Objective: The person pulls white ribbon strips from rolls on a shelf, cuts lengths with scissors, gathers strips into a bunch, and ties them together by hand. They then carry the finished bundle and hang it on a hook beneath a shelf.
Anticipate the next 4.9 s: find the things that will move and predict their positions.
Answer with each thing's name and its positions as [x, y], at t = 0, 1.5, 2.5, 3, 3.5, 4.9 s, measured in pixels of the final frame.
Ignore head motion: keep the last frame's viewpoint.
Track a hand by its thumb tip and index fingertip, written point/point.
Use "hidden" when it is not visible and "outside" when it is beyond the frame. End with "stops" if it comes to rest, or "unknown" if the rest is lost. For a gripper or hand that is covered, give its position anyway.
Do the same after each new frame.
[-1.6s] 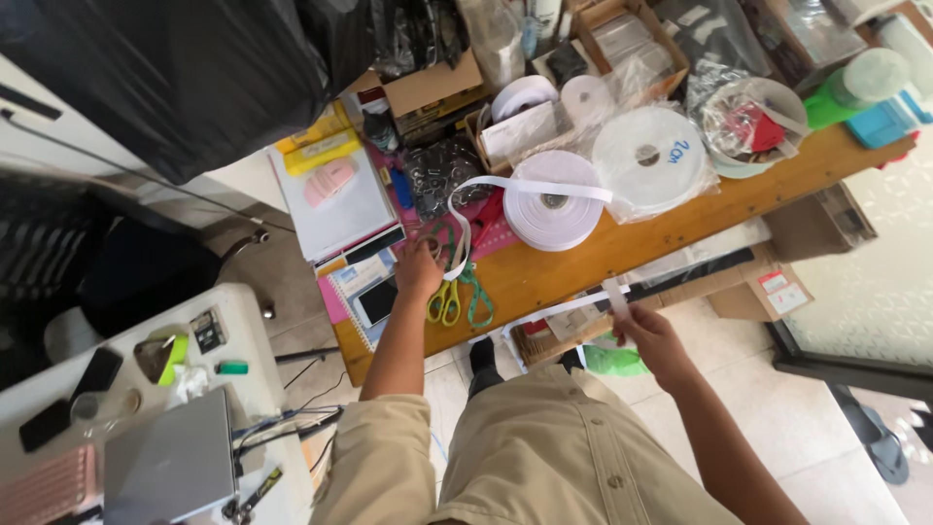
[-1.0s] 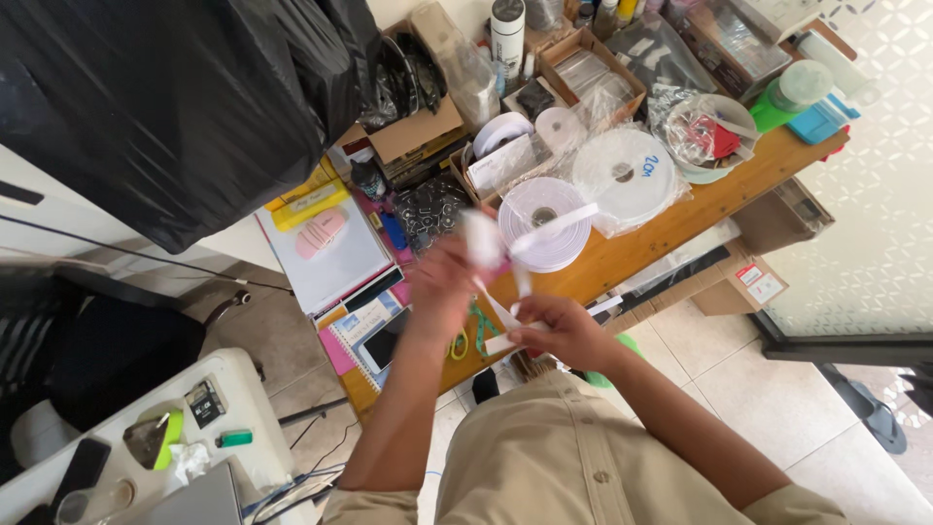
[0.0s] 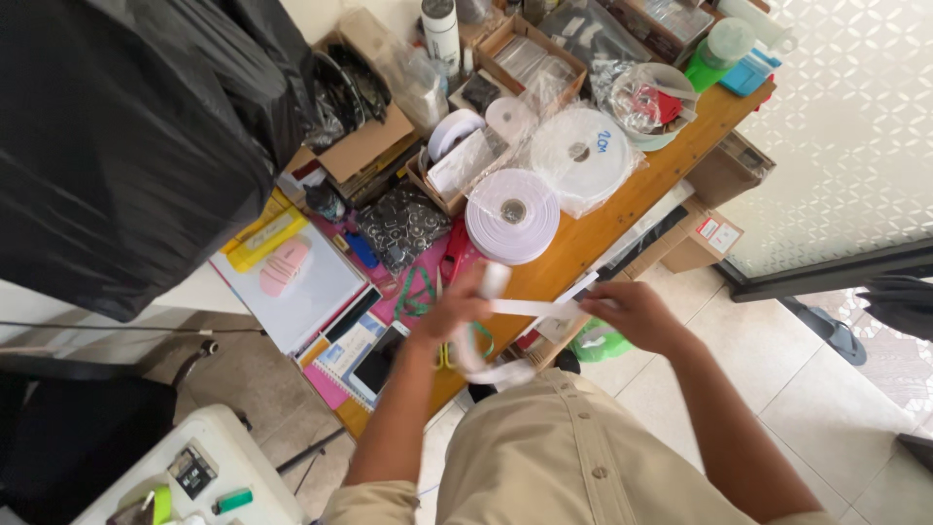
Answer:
small white ribbon roll with loose tail: [491, 281] [408, 272] stops
long white ribbon strip: [561, 308] [568, 280] [566, 295] [575, 297] [604, 276] [573, 282]
large white ribbon roll: [512, 214] [499, 217] [530, 213] [542, 265] [507, 220] [511, 215]
clear plastic bag: [525, 124] [525, 124] [533, 144] [653, 195] [628, 161] [368, 229]
left hand: [487, 305]/[499, 268] [491, 230]/[461, 248] [513, 240]/[493, 234] [522, 303]/[506, 281] [486, 238]/[477, 228] [353, 248]/[317, 251]
right hand: [587, 307]/[585, 303] [576, 282]/[572, 294] [565, 228]/[556, 236] [577, 252]/[568, 244] [635, 204]/[624, 211] [591, 274]/[582, 269]

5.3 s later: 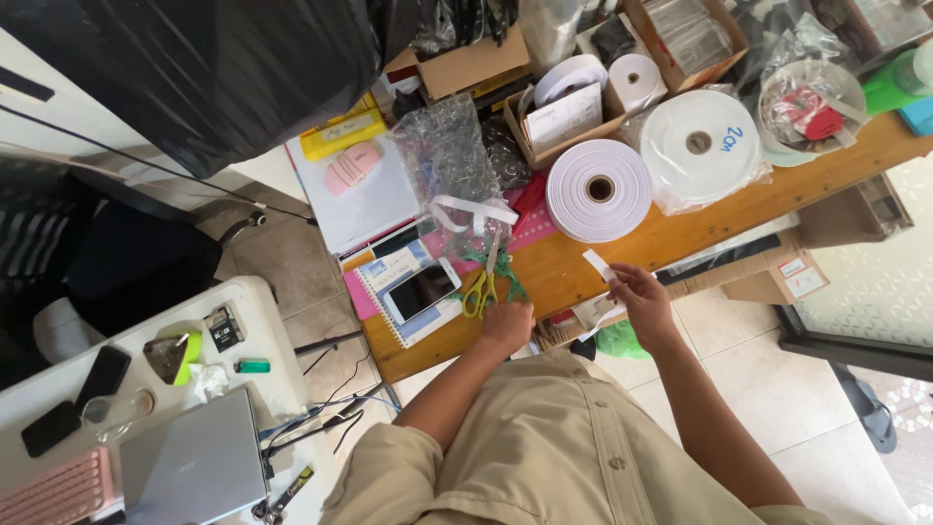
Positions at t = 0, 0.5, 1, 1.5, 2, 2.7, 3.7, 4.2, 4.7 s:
long white ribbon strip: [599, 268] [639, 297] [627, 417] [614, 400] [685, 327] [709, 412] [681, 391] [718, 409] [729, 438]
green measuring tape: [503, 277] [505, 244] [490, 252] stops
left hand: [546, 324]/[532, 314] [501, 235]/[489, 240] [564, 350]/[562, 332] [565, 319]/[566, 307] [686, 307]/[689, 288] [715, 367]/[697, 409] [671, 382]/[685, 367] [706, 456]/[720, 442] [697, 441]/[708, 425]
right hand: [615, 283]/[612, 271] [639, 318]/[645, 297] [628, 408]/[627, 404] [649, 427]/[645, 421] [660, 355]/[653, 350] [733, 417]/[711, 416] [774, 434]/[765, 429] [738, 424]/[727, 414] [749, 436]/[726, 412]

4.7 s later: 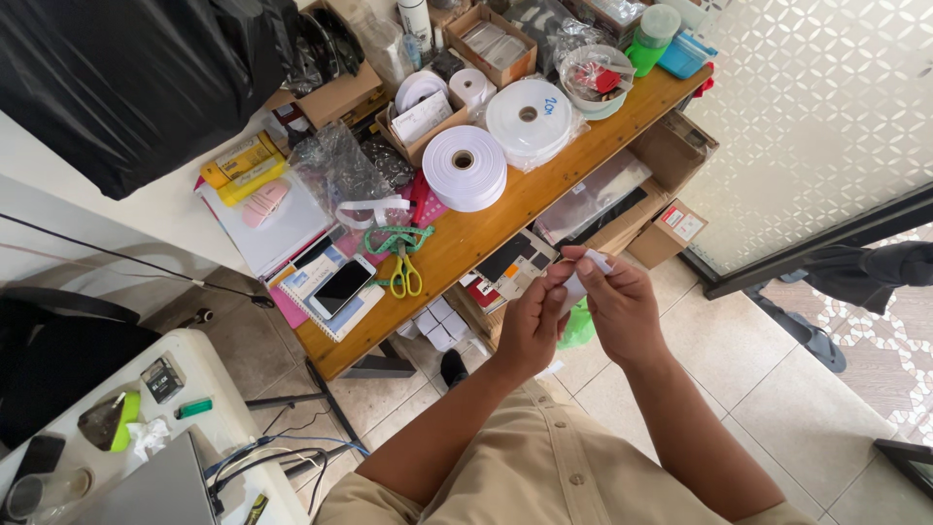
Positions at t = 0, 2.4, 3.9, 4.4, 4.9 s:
long white ribbon strip: [582, 277] [585, 349] outside outside outside
left hand: [561, 290]/[572, 283] [404, 212]/[409, 210] outside outside outside
right hand: [586, 262]/[568, 254] outside outside outside outside

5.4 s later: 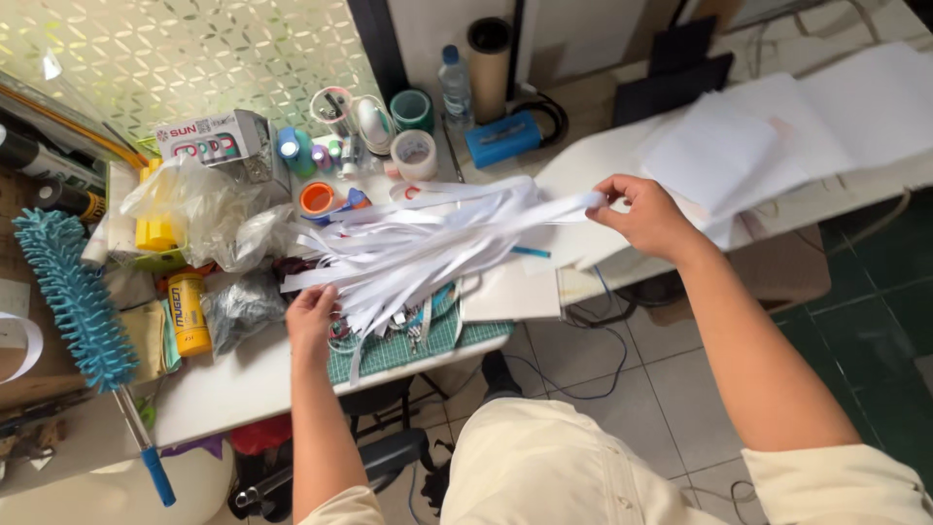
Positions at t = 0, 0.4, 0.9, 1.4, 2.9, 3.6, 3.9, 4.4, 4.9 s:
long white ribbon strip: [466, 245] [446, 232] [428, 184] [452, 192] [471, 180] [405, 244] [429, 208] [375, 131] hidden
bunch of white ribbon strips: [415, 251] [415, 251] [415, 251] [415, 251] [415, 251] [471, 231] [472, 174] [454, 42] [454, 133]
left hand: [332, 289]/[333, 288] [309, 321]/[296, 315] [389, 211]/[399, 178] [431, 236]/[412, 193] [474, 178]/[486, 182] [391, 228]/[402, 217] [426, 202]/[438, 193] [337, 102]/[359, 75] [461, 89]/[468, 79]
right hand: [589, 216]/[591, 207] [546, 160]/[546, 155] [469, 191]/[458, 177] [477, 184]/[468, 174] [490, 200]/[489, 209] [517, 183]/[513, 174] [479, 121]/[477, 114] outside [431, 36]/[441, 52]

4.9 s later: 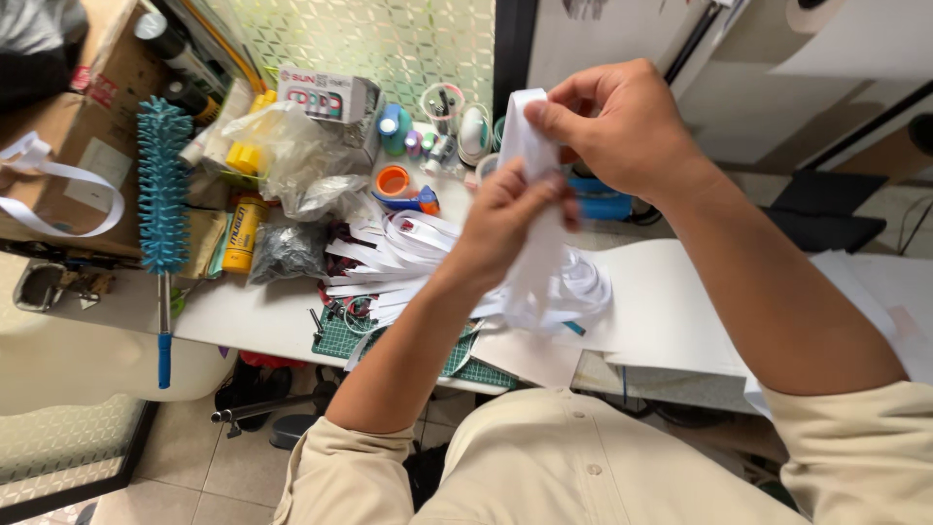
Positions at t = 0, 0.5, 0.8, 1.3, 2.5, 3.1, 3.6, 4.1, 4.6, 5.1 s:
bunch of white ribbon strips: [534, 197] [380, 215] [421, 239] [432, 264] [497, 263] [428, 263] [524, 425] [516, 477] [459, 408] [248, 311]
left hand: [552, 170]/[566, 159] [363, 217]/[386, 179] [403, 228]/[421, 206] [434, 251]/[449, 237] [515, 254]/[529, 245] [492, 212]/[517, 206] [518, 234]/[540, 234] [504, 319]/[523, 314] [482, 311]/[512, 323] [390, 244]/[410, 225]
right hand: [546, 107]/[552, 122] [574, 262]/[600, 266] [564, 266]/[581, 259] [590, 280]/[604, 279] [569, 239]/[579, 204] [551, 180]/[546, 123] [565, 276]/[593, 198] [551, 376]/[562, 346] [516, 308]/[520, 274] [532, 318]/[523, 304]

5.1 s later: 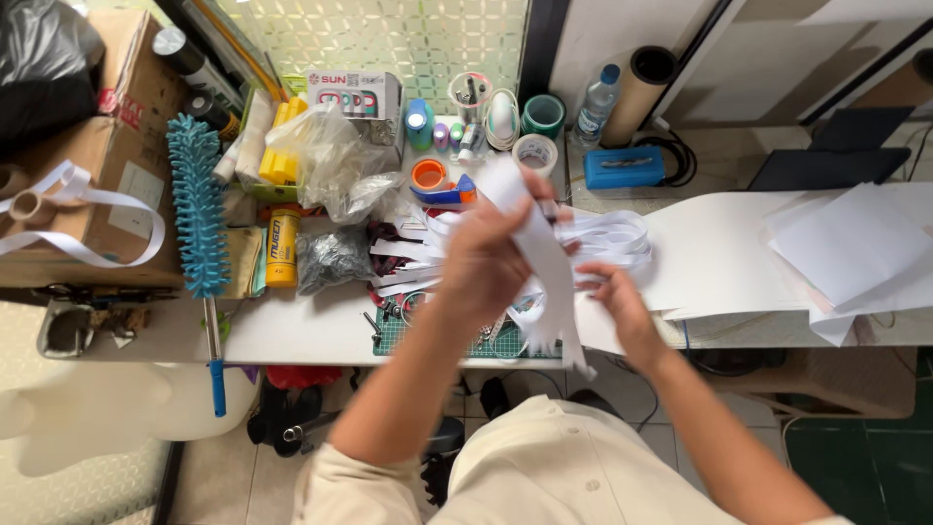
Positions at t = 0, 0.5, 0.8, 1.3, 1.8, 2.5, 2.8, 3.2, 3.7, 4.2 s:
bunch of white ribbon strips: [536, 248] [451, 166] [474, 233] [531, 260] [551, 241] [516, 259] [502, 247] [521, 262] [531, 266] [518, 276]
left hand: [518, 211]/[530, 192] [449, 148]/[468, 117] [429, 156]/[444, 141] [528, 206]/[535, 200] [542, 207]/[553, 203] [505, 202]/[527, 201] [480, 204]/[506, 195] [513, 217]/[536, 217] [531, 214]/[554, 216] [519, 213]/[533, 217]
right hand: [608, 282]/[593, 272] [626, 236]/[644, 247] [623, 259]/[640, 254] [628, 253]/[635, 248] [595, 154]/[579, 151] [626, 240]/[642, 254] [622, 259]/[633, 247] [623, 254]/[626, 252] [617, 240]/[615, 235] [613, 230]/[621, 206]

